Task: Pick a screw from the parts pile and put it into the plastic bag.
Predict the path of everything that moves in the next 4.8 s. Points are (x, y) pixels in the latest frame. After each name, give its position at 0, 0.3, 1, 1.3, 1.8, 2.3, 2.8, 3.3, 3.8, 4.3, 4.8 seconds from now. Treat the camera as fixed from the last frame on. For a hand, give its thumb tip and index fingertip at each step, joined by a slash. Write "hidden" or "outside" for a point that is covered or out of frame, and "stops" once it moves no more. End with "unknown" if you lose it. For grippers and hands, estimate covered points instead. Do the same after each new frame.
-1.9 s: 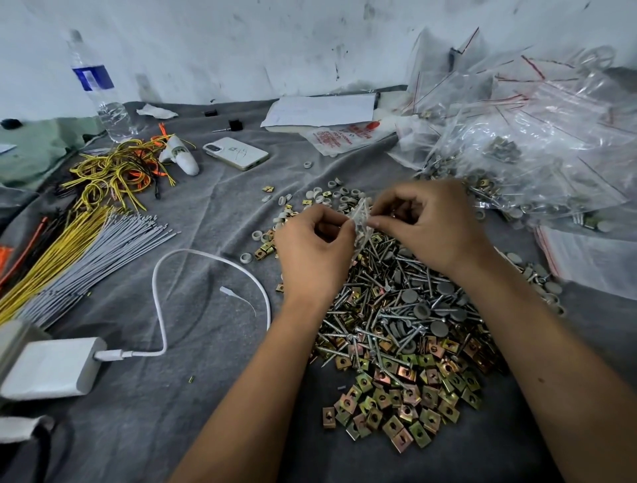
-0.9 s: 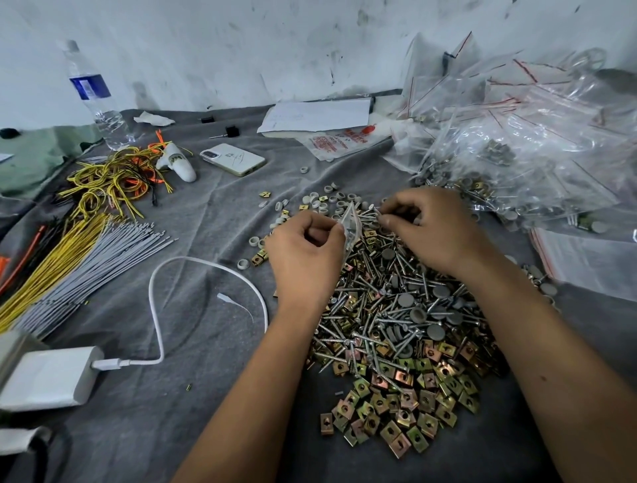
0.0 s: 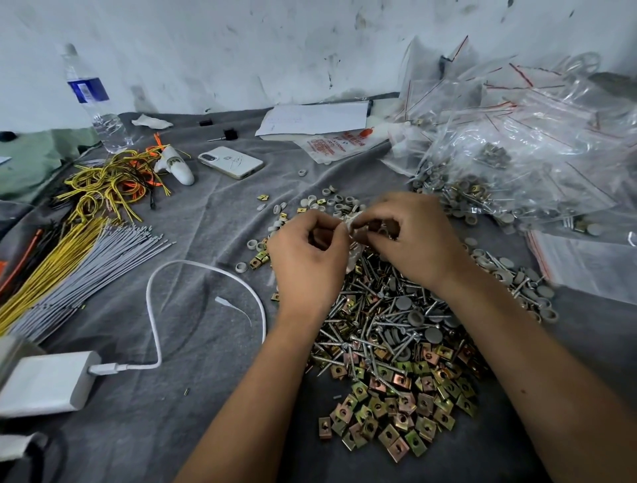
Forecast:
small clear zip bag: (352, 242) (349, 236) (335, 259) (336, 260) (357, 248) (343, 246) (344, 243) (337, 235) (309, 243) (310, 237) (319, 237)
left hand: (339, 228)/(347, 232) (333, 229)/(341, 232) (272, 220)/(297, 225) (272, 215)/(296, 221) (357, 245)/(346, 253) (334, 243)/(336, 246) (338, 234)/(339, 237) (330, 225)/(331, 228) (296, 223)/(288, 223) (257, 227)/(259, 225) (253, 229)/(256, 226)
right hand: (355, 236)/(353, 222) (370, 233)/(377, 227) (370, 244)/(374, 241) (370, 243)/(372, 238) (383, 217)/(383, 211) (373, 199)/(377, 202) (350, 241)/(353, 230) (347, 234)/(344, 218) (326, 284)/(327, 275) (336, 252)/(338, 251) (361, 227)/(358, 220)

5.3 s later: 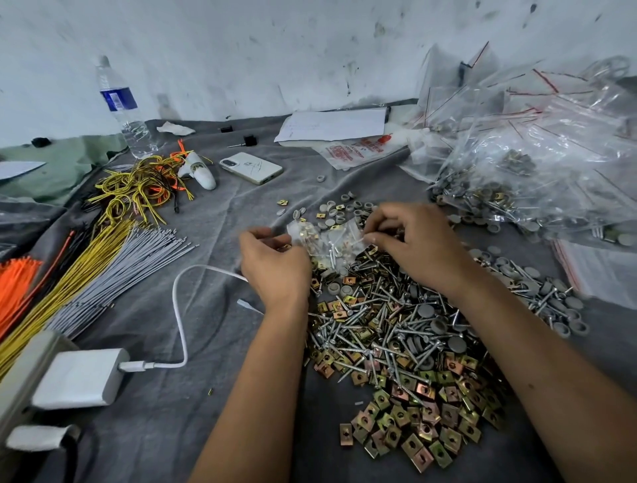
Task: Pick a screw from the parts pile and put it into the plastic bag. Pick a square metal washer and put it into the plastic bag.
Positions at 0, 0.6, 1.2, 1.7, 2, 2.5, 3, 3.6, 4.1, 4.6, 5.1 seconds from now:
small clear zip bag: (329, 246) (330, 242) (339, 249) (354, 247) (330, 242) (234, 212) (292, 268) (306, 267) (309, 264) (311, 263) (308, 257)
left hand: (291, 249)/(274, 232) (264, 242)/(256, 230) (334, 236)/(334, 249) (334, 226)/(341, 239) (310, 224)/(318, 226) (210, 194)/(213, 206) (274, 244)/(277, 257) (295, 261)/(300, 267) (293, 260)/(301, 263) (295, 256)/(302, 256) (288, 255)/(297, 254)
right hand: (365, 239)/(364, 232) (362, 240)/(362, 226) (361, 259)/(348, 238) (376, 233)/(376, 218) (408, 290)/(404, 269) (394, 282)/(403, 282) (306, 311)/(316, 293) (307, 256)/(303, 245) (312, 258)/(309, 239) (316, 268)/(304, 255) (337, 293)/(350, 280)

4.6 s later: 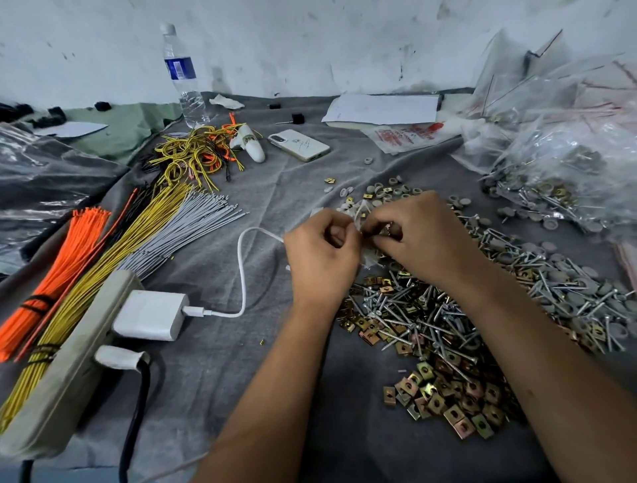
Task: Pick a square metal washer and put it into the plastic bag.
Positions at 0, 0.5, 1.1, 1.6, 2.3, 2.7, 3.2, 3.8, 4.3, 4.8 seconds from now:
small clear zip bag: (362, 237) (359, 232) (355, 231) (356, 228) (361, 229) (354, 228) (357, 226) (359, 224) (308, 222) (345, 222)
left hand: (347, 229)/(355, 230) (340, 228)/(350, 227) (335, 226)/(345, 224) (339, 228)/(349, 225) (343, 226)/(352, 225) (335, 225)/(344, 224) (340, 224)/(346, 222) (340, 225)/(350, 223) (287, 219)/(295, 215) (331, 223)/(336, 213)
right hand: (367, 242)/(357, 229) (383, 269)/(397, 259) (374, 263)/(378, 234) (387, 244)/(384, 240) (384, 215)/(379, 206) (382, 237)/(387, 228) (374, 223)/(372, 210) (376, 217)/(376, 203) (356, 256)/(347, 243) (366, 240)/(360, 220)

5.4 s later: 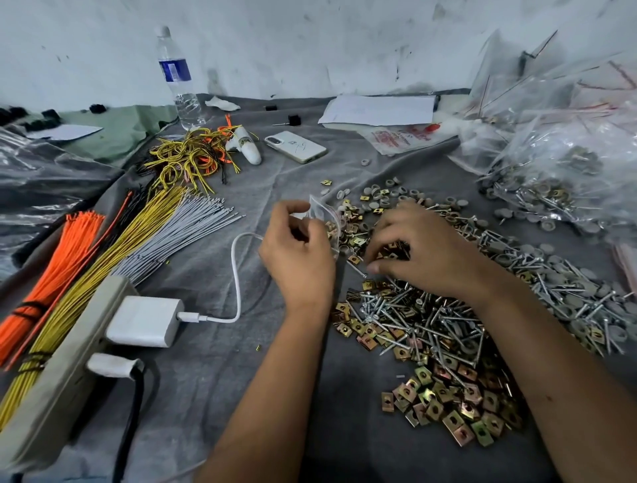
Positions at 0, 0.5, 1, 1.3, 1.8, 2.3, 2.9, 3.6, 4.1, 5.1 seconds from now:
small clear zip bag: (322, 225) (301, 229) (340, 229) (359, 241) (365, 248) (369, 253) (374, 254) (372, 253) (370, 246) (364, 232)
square brass washer: hidden (358, 262) (360, 243) hidden hidden hidden hidden hidden hidden hidden
left hand: (307, 222)/(311, 212) (281, 226)/(286, 217) (321, 225)/(331, 219) (351, 232)/(358, 214) (358, 235)/(375, 224) (372, 243)/(390, 226) (382, 246)/(379, 249) (389, 242)/(376, 239) (364, 235)/(369, 247) (353, 226)/(364, 228)
right hand: (363, 272)/(366, 261) (358, 271)/(347, 259) (365, 245)/(371, 236) (366, 232)/(375, 234) (385, 226)/(369, 224) (376, 236)/(384, 239) (394, 216)/(397, 228) (381, 229)/(380, 226) (377, 233)/(373, 228) (376, 237)/(371, 218)

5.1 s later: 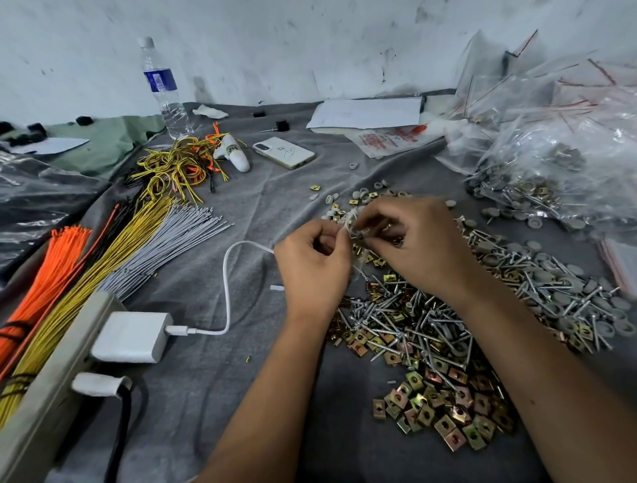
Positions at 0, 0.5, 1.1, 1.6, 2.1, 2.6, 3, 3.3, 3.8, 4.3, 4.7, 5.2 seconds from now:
small clear zip bag: (351, 237) (342, 234) (340, 233) (338, 232) (334, 233) (327, 229) (345, 239) (349, 237) (308, 231) (322, 228) (341, 231) (348, 238)
left hand: (340, 231)/(351, 233) (326, 229)/(336, 233) (325, 227)/(333, 234) (322, 228)/(333, 235) (320, 227)/(329, 234) (314, 226)/(323, 233) (338, 228)/(345, 233) (335, 223)/(340, 227) (291, 222)/(300, 226) (306, 220)/(316, 227) (328, 226)/(336, 232) (337, 228)/(342, 232)
right hand: (363, 242)/(358, 223) (373, 252)/(372, 232) (381, 240)/(361, 218) (375, 236)/(382, 229) (383, 230)/(376, 226) (364, 233)/(368, 212) (358, 239)/(349, 228) (359, 238)/(359, 225) (362, 255)/(363, 234) (364, 257)/(373, 247) (367, 229)/(368, 218) (357, 235)/(351, 223)

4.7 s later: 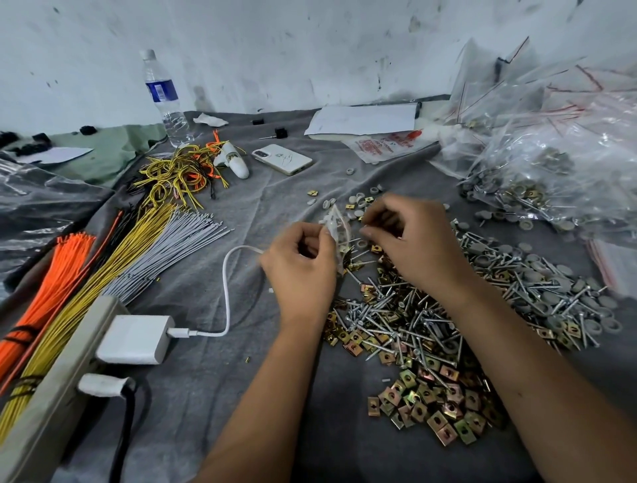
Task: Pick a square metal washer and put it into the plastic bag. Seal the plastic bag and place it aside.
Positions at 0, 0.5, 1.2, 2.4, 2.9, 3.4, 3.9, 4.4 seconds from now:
small clear zip bag: (336, 235) (343, 242) (308, 236) (378, 253) (355, 242) (395, 242) (385, 244) (395, 233)
left hand: (324, 230)/(332, 236) (332, 232)/(338, 236) (284, 228)/(291, 233) (315, 214)/(327, 217) (433, 230)/(409, 234) (390, 233)/(394, 241) (338, 191)/(353, 201) (372, 208)/(382, 192)
right hand: (361, 233)/(362, 222) (352, 239)/(346, 227) (339, 279)/(334, 263) (406, 246)/(404, 237) (443, 226)/(444, 219) (414, 246)/(404, 230) (408, 216)/(418, 243) (422, 219)/(415, 217)

